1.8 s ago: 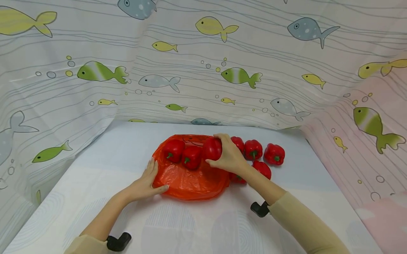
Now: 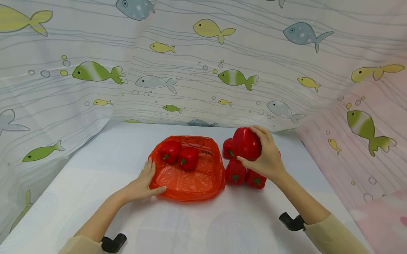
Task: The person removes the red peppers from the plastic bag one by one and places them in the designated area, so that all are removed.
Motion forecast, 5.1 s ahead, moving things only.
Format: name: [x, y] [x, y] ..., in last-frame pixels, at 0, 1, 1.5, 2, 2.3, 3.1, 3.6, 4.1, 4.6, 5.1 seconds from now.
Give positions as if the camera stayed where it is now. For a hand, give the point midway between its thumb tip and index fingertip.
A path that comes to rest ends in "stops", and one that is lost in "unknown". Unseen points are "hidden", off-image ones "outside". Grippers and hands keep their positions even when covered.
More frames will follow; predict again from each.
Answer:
red bell pepper: [246, 145] [267, 146] [278, 152] [279, 169] [277, 174] [275, 174] [275, 177] stops
right hand: [241, 143] [266, 145] [275, 153] [275, 170] [269, 175] [269, 176] [267, 162] [254, 154] [237, 153] [221, 154]

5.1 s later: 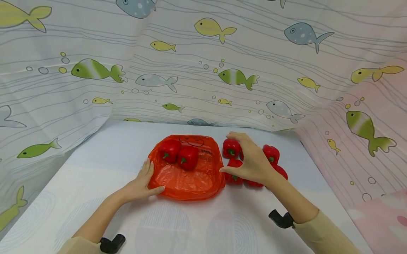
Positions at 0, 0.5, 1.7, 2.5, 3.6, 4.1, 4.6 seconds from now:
red bell pepper: [188, 158] [188, 158] [188, 158] [188, 158] [188, 159] [186, 149] [188, 143]
right hand: [221, 153] [203, 158] [181, 148] [180, 145] [179, 154] [177, 145] [181, 141]

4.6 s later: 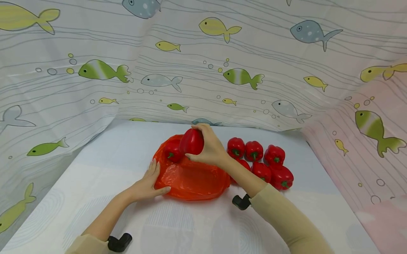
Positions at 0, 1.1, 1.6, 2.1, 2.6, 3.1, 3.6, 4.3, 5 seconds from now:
red bell pepper: [192, 143] [230, 153] [245, 163] [249, 181] [252, 200] [250, 199] [250, 197] [246, 201] [246, 201]
right hand: [186, 141] [223, 153] [239, 163] [243, 184] [244, 202] [240, 201] [242, 198] [243, 194] [232, 186]

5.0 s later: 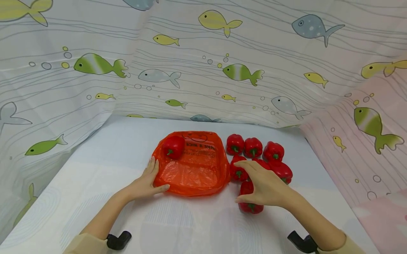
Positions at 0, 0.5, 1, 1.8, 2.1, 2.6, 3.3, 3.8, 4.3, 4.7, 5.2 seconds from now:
right hand: [231, 184] [227, 182] [213, 168] [184, 156] [179, 154] [168, 150] [164, 140] [161, 147] [161, 147] [163, 148] [161, 140]

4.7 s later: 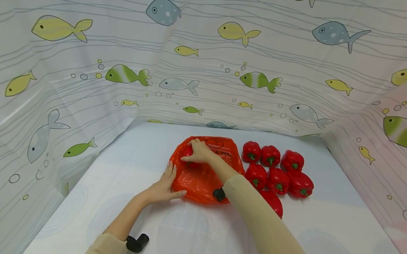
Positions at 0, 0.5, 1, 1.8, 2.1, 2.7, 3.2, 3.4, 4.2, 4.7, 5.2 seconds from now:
red bell pepper: [190, 153] [189, 145] [194, 136] [215, 137] [226, 140] [256, 148] [272, 156] [279, 162] [298, 196] [298, 208] [297, 212]
right hand: [181, 152] [179, 145] [185, 134] [206, 136] [216, 139] [247, 147] [266, 155] [273, 160] [290, 199] [287, 211] [288, 213]

